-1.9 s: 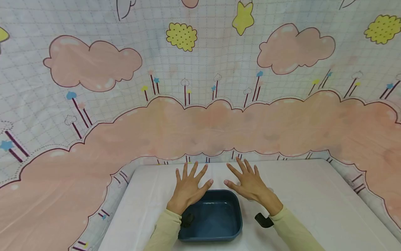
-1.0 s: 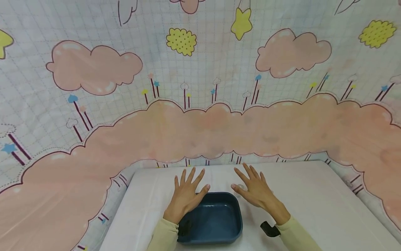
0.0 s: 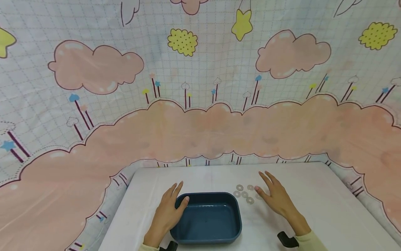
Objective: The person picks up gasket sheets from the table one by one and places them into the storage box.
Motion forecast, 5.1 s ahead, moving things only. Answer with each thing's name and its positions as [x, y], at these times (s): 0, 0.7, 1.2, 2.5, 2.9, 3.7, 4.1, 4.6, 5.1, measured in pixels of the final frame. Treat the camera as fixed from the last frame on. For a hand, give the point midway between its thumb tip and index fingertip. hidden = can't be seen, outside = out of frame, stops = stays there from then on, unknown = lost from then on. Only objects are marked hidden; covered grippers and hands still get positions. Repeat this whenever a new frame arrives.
small-holed metal washer: hidden [271, 201] [271, 201] [270, 200] [271, 200] [266, 197] [260, 194] [253, 191] [240, 187]
left hand: [181, 189] [174, 198] [171, 205] stops
right hand: [254, 180] [264, 183] [268, 190] [267, 201] [268, 200] [263, 195] [258, 191] [251, 188] [239, 185]

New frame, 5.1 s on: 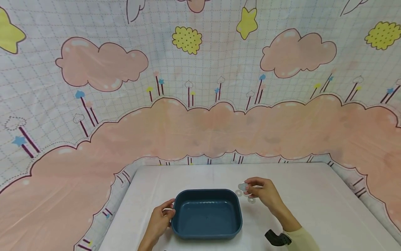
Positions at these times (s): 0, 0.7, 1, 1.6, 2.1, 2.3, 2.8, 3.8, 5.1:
small-holed metal washer: [242, 187] [223, 190] [214, 192] [200, 193] [191, 201] [189, 203] [187, 208] stops
right hand: [242, 184] [220, 188] [210, 190] [197, 190] [188, 198] [186, 201] [185, 205] [189, 203] [239, 179]

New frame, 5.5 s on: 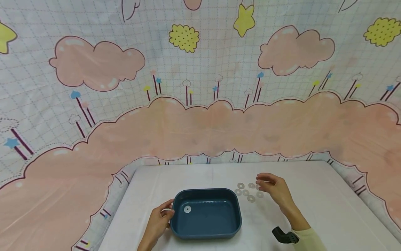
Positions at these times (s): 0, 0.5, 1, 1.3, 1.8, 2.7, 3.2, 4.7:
small-holed metal washer: [270, 191] [270, 191] [270, 191] [270, 191] [271, 191] [273, 192] [268, 191] [242, 184]
right hand: [253, 178] [266, 180] [269, 185] [269, 187] [266, 190] [269, 192] [264, 189] [241, 182]

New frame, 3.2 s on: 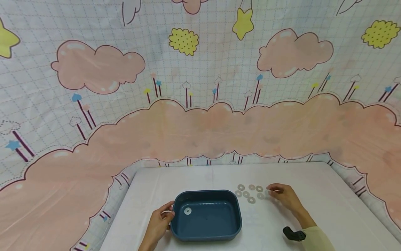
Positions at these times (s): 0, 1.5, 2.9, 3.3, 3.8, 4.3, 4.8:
small-holed metal washer: [268, 192] [242, 186] [207, 196] [201, 199] [197, 204] [196, 208] [197, 210]
right hand: [264, 191] [241, 183] [204, 193] [199, 197] [194, 202] [194, 206] [195, 208]

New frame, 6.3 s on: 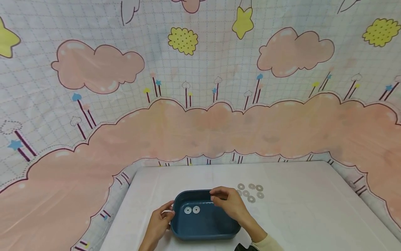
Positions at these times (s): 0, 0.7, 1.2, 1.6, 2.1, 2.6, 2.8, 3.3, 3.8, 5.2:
right hand: [206, 195] [234, 189] [249, 188] [257, 187] [262, 185] [259, 184] [258, 185] [256, 186] [257, 187] [261, 182]

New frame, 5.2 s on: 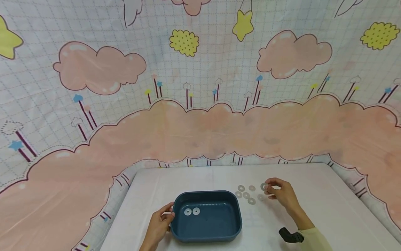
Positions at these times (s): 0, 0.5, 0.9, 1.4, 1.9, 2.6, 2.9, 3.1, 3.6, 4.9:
large-holed metal washer: [264, 187] [260, 187] [253, 188] [242, 190] [227, 198] [207, 204] [199, 206] [194, 207] [187, 212] [186, 220]
right hand: [261, 185] [256, 185] [251, 185] [238, 188] [224, 195] [204, 201] [196, 203] [192, 205] [185, 210] [187, 213]

